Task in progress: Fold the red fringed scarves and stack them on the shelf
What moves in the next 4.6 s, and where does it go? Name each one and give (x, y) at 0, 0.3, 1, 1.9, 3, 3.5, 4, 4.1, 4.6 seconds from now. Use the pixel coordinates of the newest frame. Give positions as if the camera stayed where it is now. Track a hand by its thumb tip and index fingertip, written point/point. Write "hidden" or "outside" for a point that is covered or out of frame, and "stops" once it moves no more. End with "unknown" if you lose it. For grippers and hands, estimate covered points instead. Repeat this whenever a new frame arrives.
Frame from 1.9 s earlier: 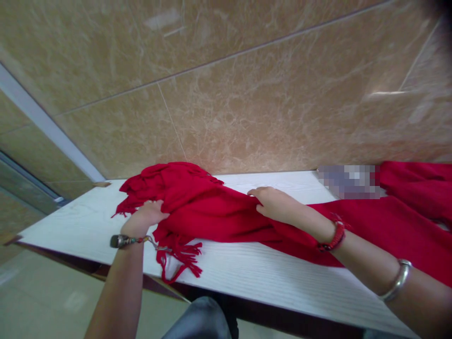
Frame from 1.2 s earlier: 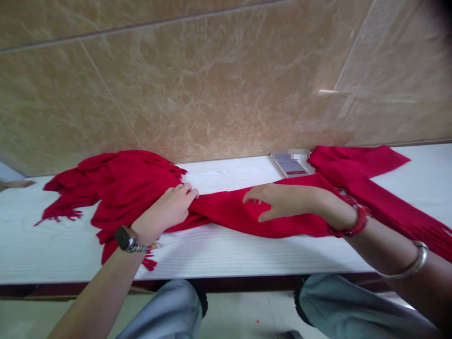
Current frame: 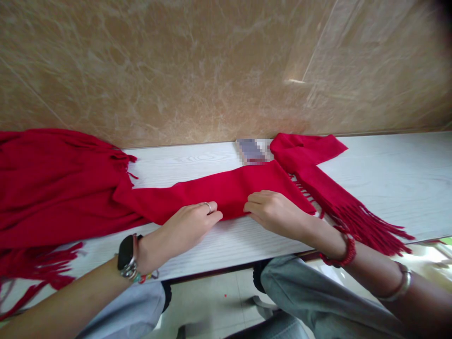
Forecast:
red fringed scarf: (212, 190) (210, 191) (198, 190) (166, 193) (159, 189) (140, 208) (157, 211) (152, 209) (171, 208)
left hand: (209, 219)/(214, 224) (209, 219)/(215, 223) (160, 182)/(167, 186) (141, 199)/(144, 189) outside outside unknown
right hand: (248, 208)/(250, 216) (243, 218)/(240, 221) (248, 197)/(241, 198) (189, 202)/(191, 205) (213, 174)/(214, 177) (210, 208)/(215, 213) (199, 212)/(187, 214) (196, 208)/(185, 214) (199, 223)/(197, 233)

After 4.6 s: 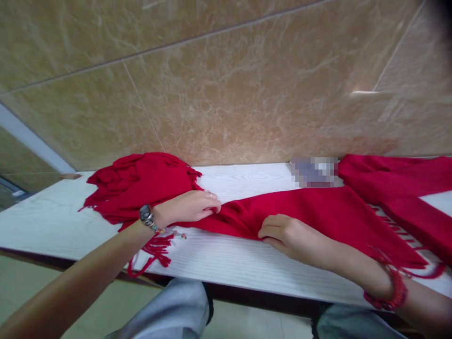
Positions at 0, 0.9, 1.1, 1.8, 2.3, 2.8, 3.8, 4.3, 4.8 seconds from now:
red fringed scarf: (240, 217) (249, 213) (244, 217) (237, 214) (240, 198) (237, 183) (257, 214) (276, 215) (278, 216)
left hand: (212, 212)/(217, 218) (240, 239)/(245, 236) (221, 229)/(221, 230) (196, 214)/(202, 211) (203, 177)/(207, 177) (192, 181)/(198, 183) (251, 226)/(244, 200) (270, 217)/(263, 194) (272, 231)/(267, 204)
right hand: (264, 236)/(260, 246) (259, 242)/(253, 242) (263, 239)/(256, 242) (280, 229)/(257, 221) (279, 212)/(266, 205) (275, 226)/(260, 218) (297, 219)/(290, 199) (313, 221)/(304, 201) (307, 218)/(300, 197)

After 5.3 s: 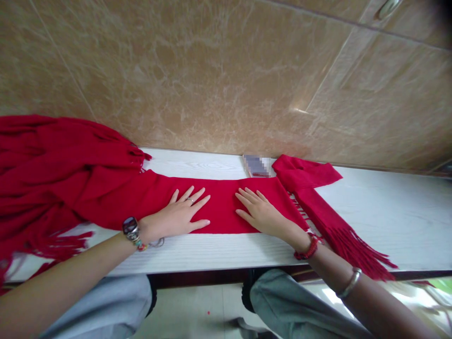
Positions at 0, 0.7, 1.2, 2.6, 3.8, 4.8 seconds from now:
red fringed scarf: (215, 204) (206, 195) (210, 195) (204, 195) (210, 191) (217, 202)
left hand: (208, 223)/(211, 197) (221, 223)/(229, 223) (224, 224)/(227, 228) (222, 225)/(229, 227) unknown
right hand: (237, 212)/(234, 195) (253, 227)/(249, 230) (255, 223)/(251, 228) (248, 229)/(245, 230) (252, 234)/(241, 231) (232, 206)/(238, 187)

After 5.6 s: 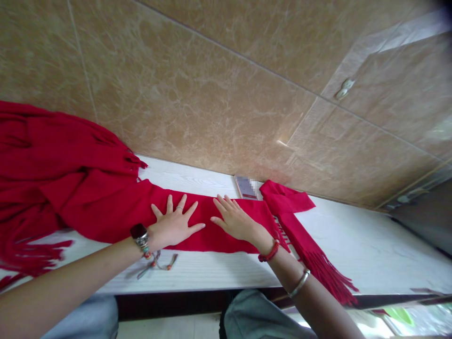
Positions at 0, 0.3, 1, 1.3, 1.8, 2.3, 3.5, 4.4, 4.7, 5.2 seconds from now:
red fringed scarf: (205, 218) (210, 221) (212, 221) (211, 222) (188, 220) (179, 218) (233, 199) (244, 225) (238, 225) (230, 206)
right hand: (214, 218)/(217, 199) (246, 217)/(242, 210) (218, 252)/(216, 224) (224, 257)/(218, 226) (206, 250)/(200, 235) (196, 244)/(189, 249) (285, 222)/(274, 217) (289, 243)/(276, 230) (288, 244)/(277, 231) (280, 238)/(275, 236)

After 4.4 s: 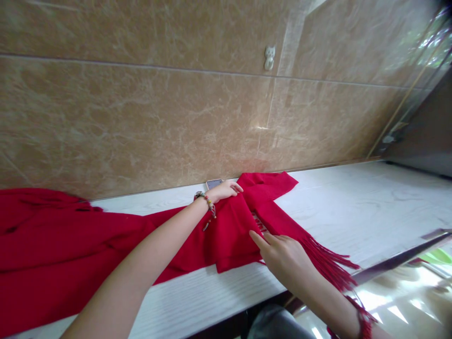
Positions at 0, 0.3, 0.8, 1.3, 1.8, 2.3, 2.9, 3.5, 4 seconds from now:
red fringed scarf: (215, 240) (211, 242) (192, 226) (180, 229) (179, 237) (166, 231) (156, 243) (156, 242) (123, 269)
left hand: (234, 197)/(243, 195) (234, 200)/(241, 198) (210, 270)/(216, 249) (183, 262)/(205, 255) (187, 273)/(209, 271) (212, 254)/(216, 244) (223, 252)/(212, 223) unknown
right hand: (266, 244)/(250, 233) (269, 245)/(254, 233) (255, 242)/(251, 241) (257, 238)/(252, 236) (267, 247)/(269, 254) (245, 226)/(240, 218) (229, 218)/(230, 204) (232, 224)/(231, 212) (143, 268)/(152, 240)

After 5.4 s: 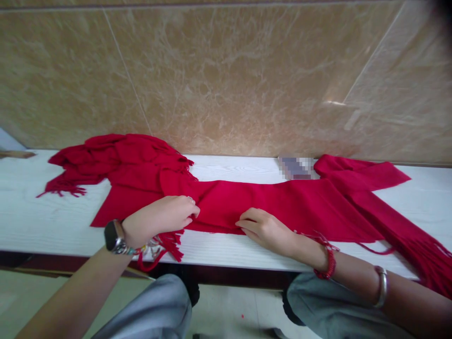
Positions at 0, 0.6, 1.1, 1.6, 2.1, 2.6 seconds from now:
red fringed scarf: (219, 205) (223, 206) (229, 194) (247, 205) (251, 204) (222, 205)
left hand: (190, 214)/(192, 218) (197, 223)/(199, 226) (230, 226)/(240, 212) (232, 229)/(241, 212) (243, 230)/(248, 229) (175, 161)/(175, 157)
right hand: (242, 228)/(235, 228) (248, 236)/(239, 231) (255, 228)/(246, 216) (267, 235)/(260, 209) (292, 239)/(283, 234) (243, 215)/(237, 195)

